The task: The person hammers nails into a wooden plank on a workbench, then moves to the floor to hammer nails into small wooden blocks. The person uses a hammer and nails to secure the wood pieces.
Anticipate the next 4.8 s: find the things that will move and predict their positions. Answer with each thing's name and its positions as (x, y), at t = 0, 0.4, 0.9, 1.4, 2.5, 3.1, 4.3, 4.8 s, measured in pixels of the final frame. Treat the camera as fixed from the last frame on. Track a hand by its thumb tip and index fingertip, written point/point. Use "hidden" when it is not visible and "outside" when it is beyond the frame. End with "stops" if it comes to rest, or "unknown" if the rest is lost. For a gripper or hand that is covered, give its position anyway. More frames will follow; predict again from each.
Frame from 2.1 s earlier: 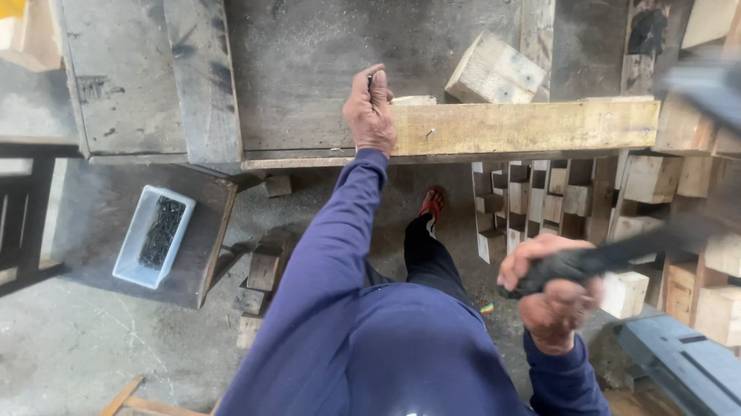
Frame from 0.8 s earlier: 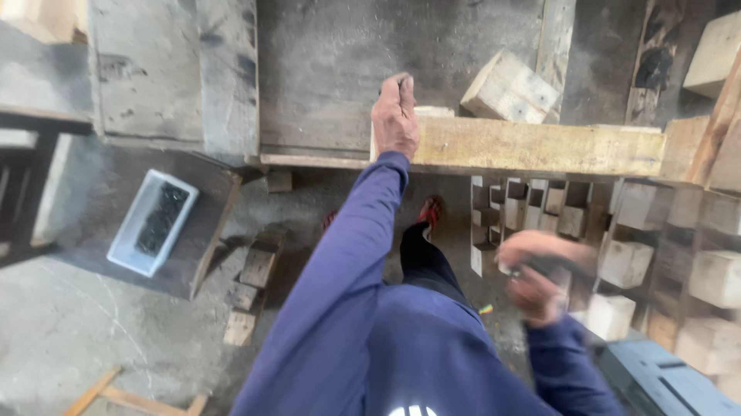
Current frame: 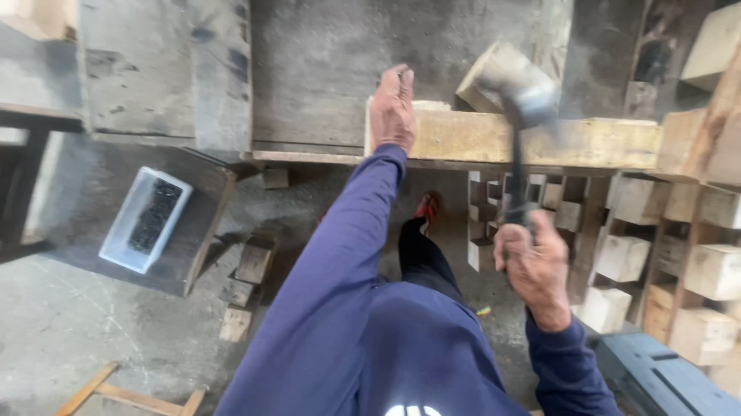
claw hammer with black grip: (518, 173) (471, 197) (464, 192) (446, 183) (467, 164) (576, 195) hidden (667, 193)
handful of nails: hidden (393, 77) (340, 115) hidden hidden hidden hidden hidden
left hand: (409, 72)/(403, 67) (406, 70)/(399, 73) (330, 96)/(341, 89) (369, 119)/(376, 118) (396, 112)/(392, 97) (348, 99)/(342, 99) (349, 100)/(343, 103) (349, 101)/(346, 105)
right hand: (513, 231)/(509, 228) (480, 222)/(487, 232) (466, 230)/(461, 241) (445, 216)/(446, 230) (468, 213)/(462, 216) (545, 223)/(524, 204) (689, 220)/(645, 192) (616, 189)/(597, 172)

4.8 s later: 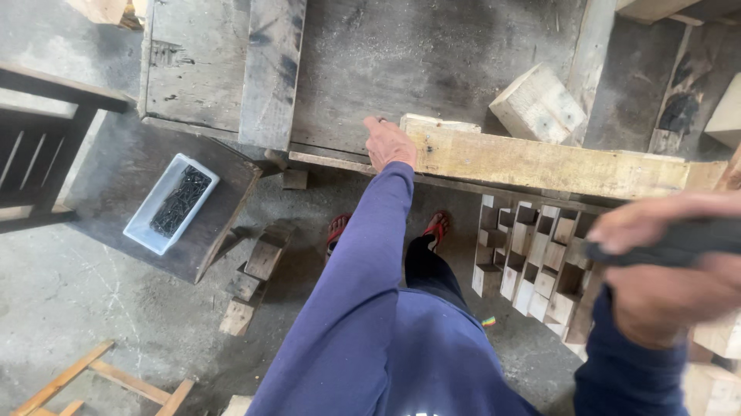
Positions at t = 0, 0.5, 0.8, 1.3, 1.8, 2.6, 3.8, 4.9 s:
claw hammer with black grip: (689, 240) (459, 198) (489, 204) (625, 107) (672, 180) stops
long yellowish wooden plank: (544, 165) (544, 165) (544, 165) (561, 174) (548, 158) (541, 166) (532, 184) (522, 186)
pale wooden block: (537, 105) (537, 105) (537, 105) (537, 105) (537, 105) (502, 196) (531, 164) (533, 163)
left hand: (384, 118)/(380, 121) (382, 124)/(376, 122) (395, 115)/(387, 120) (479, 195)/(478, 128) (478, 167)/(485, 119) (466, 178)/(478, 124) (451, 211)/(458, 142) (513, 212)/(534, 162)
right hand: (640, 231)/(621, 214) (458, 236)/(462, 239) (491, 247)/(484, 248) (631, 149)/(650, 146) (526, 224)/(550, 203) (504, 220)/(531, 185) (502, 207)/(527, 163) (509, 204)/(531, 183)

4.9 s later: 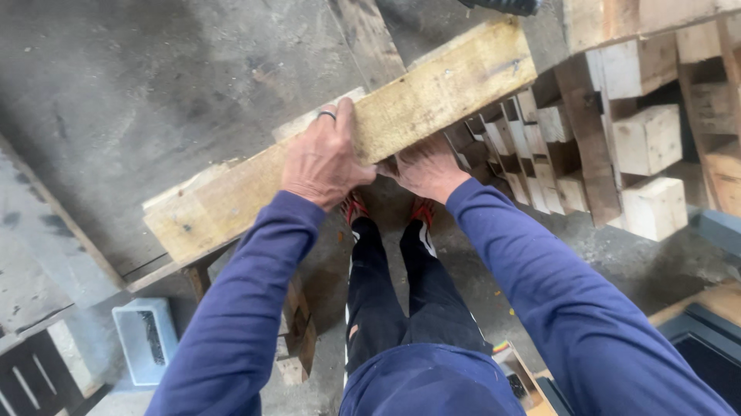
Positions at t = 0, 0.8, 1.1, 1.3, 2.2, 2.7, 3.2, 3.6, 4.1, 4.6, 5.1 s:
claw hammer with black grip: (498, 3) (498, 3) (498, 3) (498, 3) (498, 3) (498, 3) (412, 68) (358, 109) (423, 108) (460, 189) (455, 200)
long yellowish wooden plank: (353, 136) (347, 133) (347, 131) (348, 136) (348, 137) (338, 137) stops
pale wooden block: (321, 116) (307, 115) stops
handful of nails: hidden hidden (232, 119) (239, 117) (239, 119) (224, 151) (316, 251) (240, 151) (251, 152) (354, 124) (369, 131)
left hand: (373, 167)/(345, 99) (227, 108)/(226, 94) (239, 112)/(235, 95) (242, 110)/(237, 94) (245, 109)/(238, 98) (191, 122)/(199, 112) (298, 228)/(305, 227) (245, 140)/(261, 144) (261, 136)/(270, 143) (373, 123)/(369, 111) (382, 133)/(379, 120)
right hand: (363, 161)/(375, 116) (281, 217)/(300, 207) (261, 200)/(279, 177) (287, 227)/(290, 205) (362, 180)/(382, 109) (438, 17)/outside outside (363, 118)/(380, 124) (425, 153)/(432, 156) (451, 230)/(454, 234) (448, 253)/(457, 243)

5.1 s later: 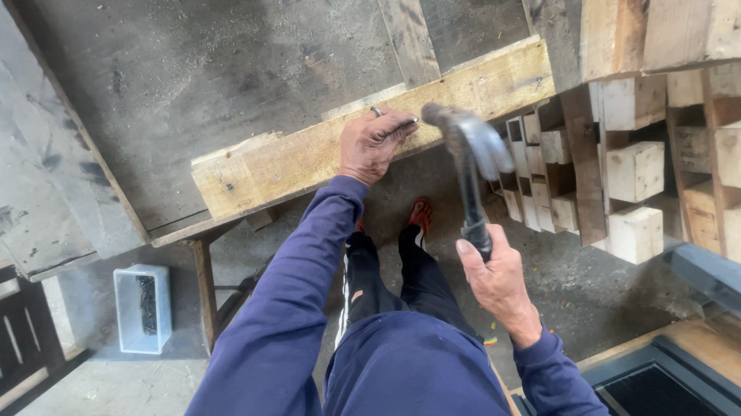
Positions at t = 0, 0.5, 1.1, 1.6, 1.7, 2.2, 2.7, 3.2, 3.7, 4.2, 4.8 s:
claw hammer with black grip: (470, 196) (476, 188) (478, 188) (476, 202) (477, 178) (460, 190) (461, 192) (430, 200) (408, 198) (429, 189) (470, 161)
handful of nails: (403, 126) (347, 97) (347, 90) (342, 86) (343, 86) (346, 81) (302, 90) (340, 130) (349, 134) (272, 95) (277, 95)
left hand: (415, 129)/(414, 118) (358, 81)/(361, 72) (351, 76)/(353, 80) (347, 81)/(352, 79) (346, 81)/(353, 78) (348, 75)/(355, 71) (314, 89)/(315, 89) (355, 131)/(353, 118) (362, 137)/(363, 126) (275, 92)/(267, 80) (273, 85)/(273, 78)
right hand: (461, 240)/(469, 234) (480, 233)/(490, 234) (484, 216)/(484, 225) (508, 224)/(502, 224) (487, 211)/(483, 220) (476, 221)/(477, 226) (460, 224)/(463, 234) (433, 234)/(438, 242) (425, 249)/(431, 253) (443, 228)/(449, 233) (488, 229)/(474, 220)

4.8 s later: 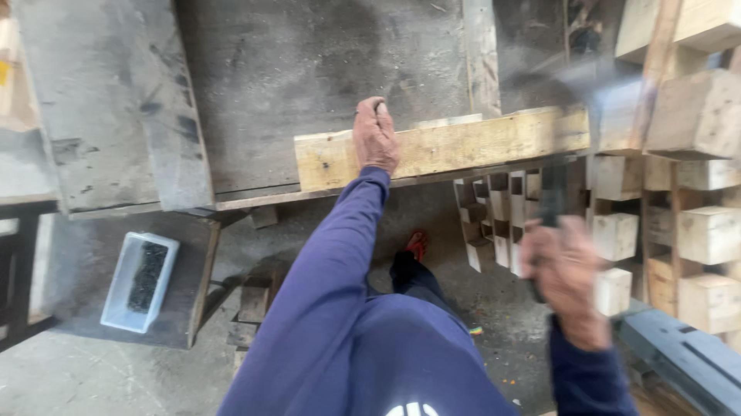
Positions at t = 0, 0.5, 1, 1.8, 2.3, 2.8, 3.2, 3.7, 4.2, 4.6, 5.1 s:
claw hammer with black grip: (556, 185) (495, 201) (467, 206) (468, 69) stops
long yellowish wooden plank: (442, 148) (442, 148) (442, 148) (442, 148) (449, 155) (619, 32) outside outside hidden hidden hidden
pale wooden block: (446, 120) (446, 120) (446, 120) (446, 120) (441, 134) (605, 79) outside outside hidden hidden hidden
handful of nails: (380, 110) (380, 106) (383, 107) (374, 125) (366, 130) (468, 135) (572, 141) (502, 160) (455, 196) (420, 223) (311, 301)
left hand: (381, 101)/(380, 96) (381, 102)/(381, 98) (386, 106)/(388, 105) (382, 114)/(378, 108) (368, 122)/(364, 116) (497, 8)/(497, 3) (576, 119)/(581, 120) (505, 138)/(508, 138) (499, 140)/(506, 137) (403, 202)/(403, 192) (286, 294)/(286, 287)
right hand: (552, 241)/(534, 235) (496, 242)/(495, 248) (468, 233)/(471, 247) (481, 101)/(477, 90) (466, 142)/(452, 134) (684, 111)/(654, 87) outside outside unknown

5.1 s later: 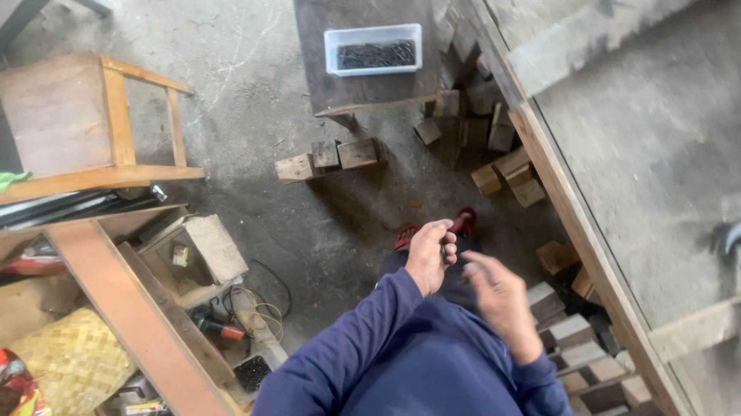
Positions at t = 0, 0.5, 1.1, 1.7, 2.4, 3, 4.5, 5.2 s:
handful of nails: (445, 248) (372, 72) hidden hidden hidden hidden hidden hidden
row of three wooden blocks with stained dark middle: (325, 157) (325, 157) (325, 157) (325, 163) (371, 191) (728, 144) hidden hidden
row of three wooden blocks with plain grey middle: hidden hidden hidden hidden hidden (343, 175) (343, 175) (359, 230)
left hand: (442, 222)/(449, 220) (357, 62)/(362, 67) (317, 198)/(287, 177) (299, 180)/(297, 151) (336, 205)/(349, 156) (660, 120)/outside (300, 175)/(299, 147) (312, 216)/(319, 190)
right hand: (474, 269)/(470, 254) (445, 181)/(437, 177) (357, 182)/(360, 154) (347, 168)/(334, 133) (418, 228)/(428, 185) (697, 231)/outside (352, 166)/(343, 131) (383, 224)/(384, 189)

